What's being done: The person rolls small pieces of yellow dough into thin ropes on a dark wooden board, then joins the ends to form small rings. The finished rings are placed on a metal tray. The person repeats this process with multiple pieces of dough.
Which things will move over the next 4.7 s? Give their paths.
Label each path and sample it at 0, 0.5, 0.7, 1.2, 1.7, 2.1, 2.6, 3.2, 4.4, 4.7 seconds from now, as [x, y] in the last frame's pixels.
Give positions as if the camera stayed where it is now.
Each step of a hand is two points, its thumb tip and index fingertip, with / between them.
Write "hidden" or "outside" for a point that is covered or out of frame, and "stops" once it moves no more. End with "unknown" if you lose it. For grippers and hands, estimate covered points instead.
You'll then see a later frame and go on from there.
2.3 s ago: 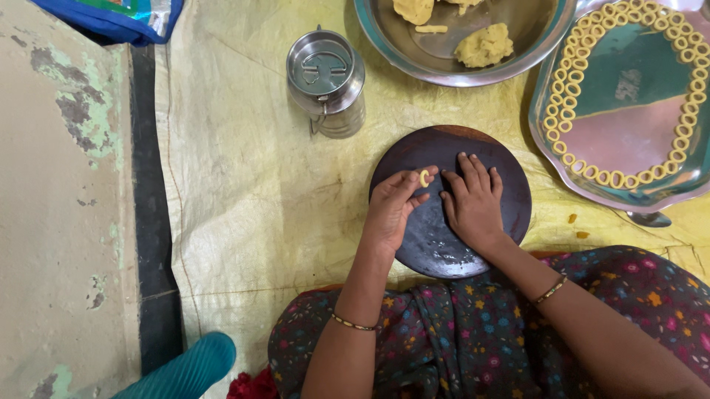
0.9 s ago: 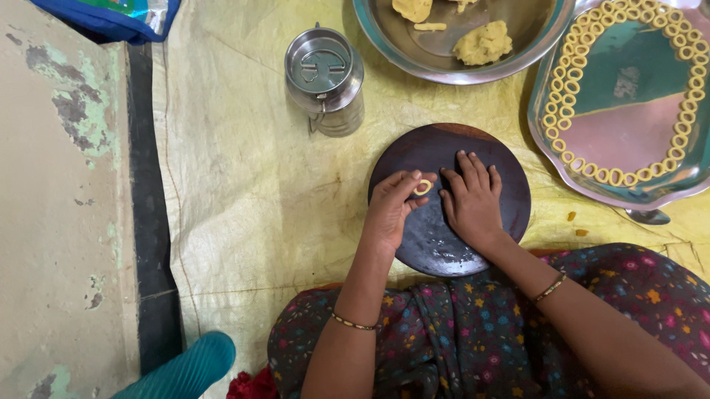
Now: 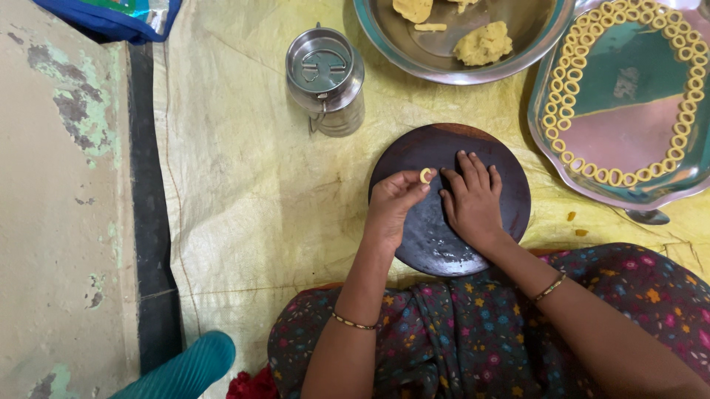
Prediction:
small yellow dough ring: [426, 176] [429, 180] [430, 182] [430, 178] [439, 182] [437, 185] [434, 195] stops
left hand: [429, 187]/[430, 175] [426, 178]/[434, 174] [426, 180]/[432, 176] [427, 183]/[429, 178] [433, 198]/[441, 182] [438, 200]/[435, 190] [431, 187]/[434, 179] [435, 190]/[431, 186] [434, 191]/[432, 182] [430, 188]/[429, 179]
right hand: [443, 194]/[446, 170] [443, 193]/[446, 170] [443, 193]/[445, 169] [450, 182]/[452, 167] [454, 186]/[452, 169] [455, 186]/[448, 174] [455, 180]/[441, 176] [446, 193]/[446, 175] [445, 197]/[437, 185] [450, 196]/[445, 176]

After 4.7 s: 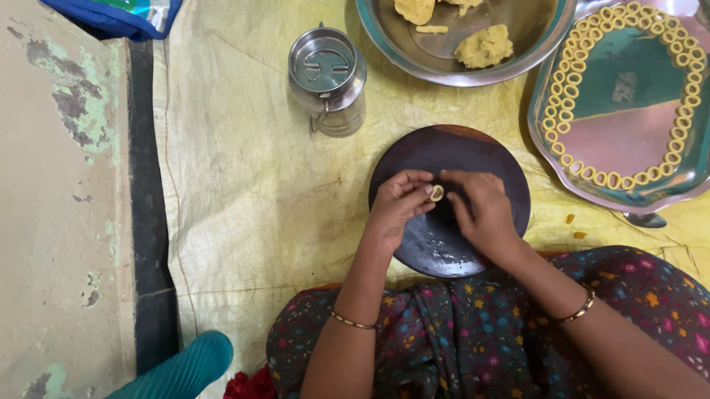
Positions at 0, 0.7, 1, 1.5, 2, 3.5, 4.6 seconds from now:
small yellow dough ring: [436, 193] [435, 197] [436, 200] [437, 196] [438, 193] [590, 133] [582, 136]
left hand: [431, 188]/[430, 178] [433, 186]/[434, 184] [434, 186]/[435, 183] [435, 185]/[435, 181] [434, 188]/[436, 182] [438, 191]/[439, 187] [438, 193]/[440, 189]
right hand: [451, 196]/[447, 176] [447, 196]/[441, 191] [447, 197]/[440, 191] [450, 193]/[443, 187] [450, 193]/[442, 185] [592, 134]/[595, 130] [594, 142]/[589, 134]

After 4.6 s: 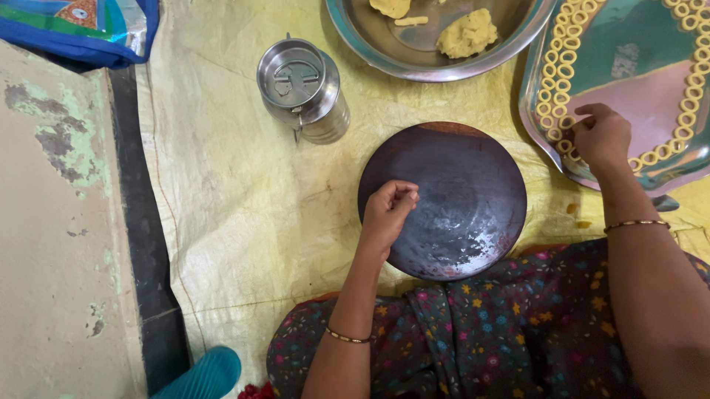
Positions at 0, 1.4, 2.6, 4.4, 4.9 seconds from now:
left hand: [415, 195]/[418, 190] [399, 182]/[400, 178] [411, 208]/[403, 212] unknown
right hand: [584, 124]/[579, 116] [417, 28]/[415, 6] [472, 247]/[464, 217] [459, 242]/[456, 223] [463, 244]/[460, 224]

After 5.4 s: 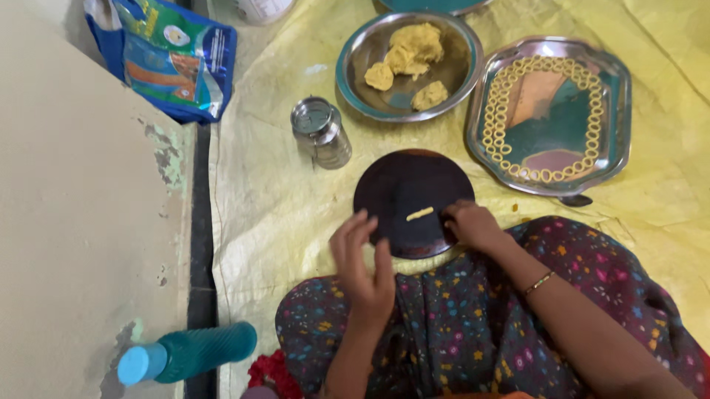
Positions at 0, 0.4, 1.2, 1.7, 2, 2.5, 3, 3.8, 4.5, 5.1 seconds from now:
yellow dough rope: [419, 214] [414, 221] hidden hidden [409, 222] [410, 220] [413, 228] [411, 218] [417, 223] [417, 199]
round dark wooden board: [414, 204] [406, 209] [409, 201] [408, 204] [409, 205] [409, 202] [411, 203] [413, 205] [408, 217] [408, 192]
left hand: [383, 248]/[373, 227] [436, 226]/[409, 200] [447, 226]/[425, 191] [435, 182]/[407, 156] [449, 214]/[430, 177] [450, 201]/[428, 170] [460, 224]/[443, 188] [457, 192]/[443, 160] [369, 223]/[342, 232] [435, 173]/[407, 151]
right hand: [448, 225]/[447, 216] [453, 205]/[452, 201] [451, 197]/[452, 190] [450, 197]/[453, 191] [451, 197]/[453, 191] [451, 197]/[453, 189] [460, 186]/[462, 182] [464, 191]/[464, 187] [465, 221]/[465, 211] [463, 202]/[466, 189]

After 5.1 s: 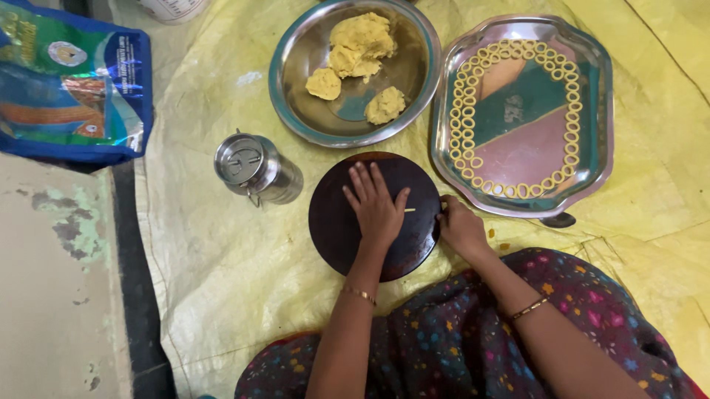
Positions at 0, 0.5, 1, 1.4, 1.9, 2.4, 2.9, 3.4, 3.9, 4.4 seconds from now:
yellow dough rope: [388, 212] [395, 240] [392, 231] [395, 236] [390, 232] [404, 240] [398, 226] [400, 243] [389, 219] [402, 245]
left hand: [404, 188]/[368, 164] [432, 237]/[408, 198] [423, 205]/[396, 171] [430, 231]/[404, 194] [411, 224]/[381, 194] [418, 236]/[384, 207] [406, 207]/[373, 181] [418, 252]/[393, 213] [391, 198]/[359, 174] [421, 257]/[395, 219]

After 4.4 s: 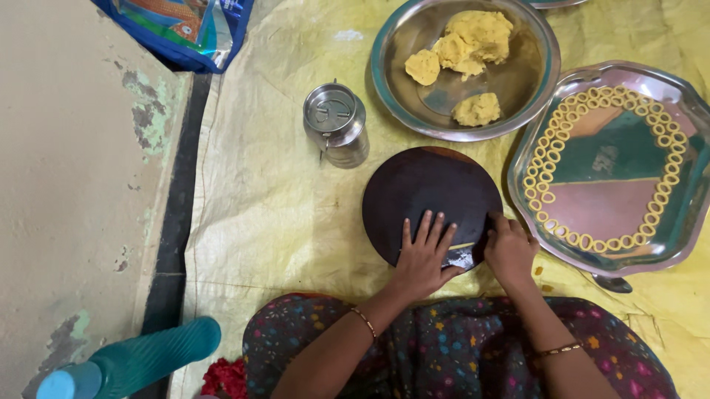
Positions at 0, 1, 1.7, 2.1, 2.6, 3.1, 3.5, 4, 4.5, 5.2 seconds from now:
yellow dough rope: [438, 249] [437, 248] [436, 240] [436, 225] [439, 249] [435, 220] [438, 248] [437, 226] [436, 256] [435, 227]
left hand: [464, 267]/[451, 222] [473, 268]/[460, 224] [473, 249]/[457, 206] [468, 213]/[449, 175] [459, 255]/[446, 212] [445, 194]/[424, 159] [457, 254]/[448, 211] [448, 208]/[432, 168] [455, 267]/[444, 220] [470, 216]/[453, 175]

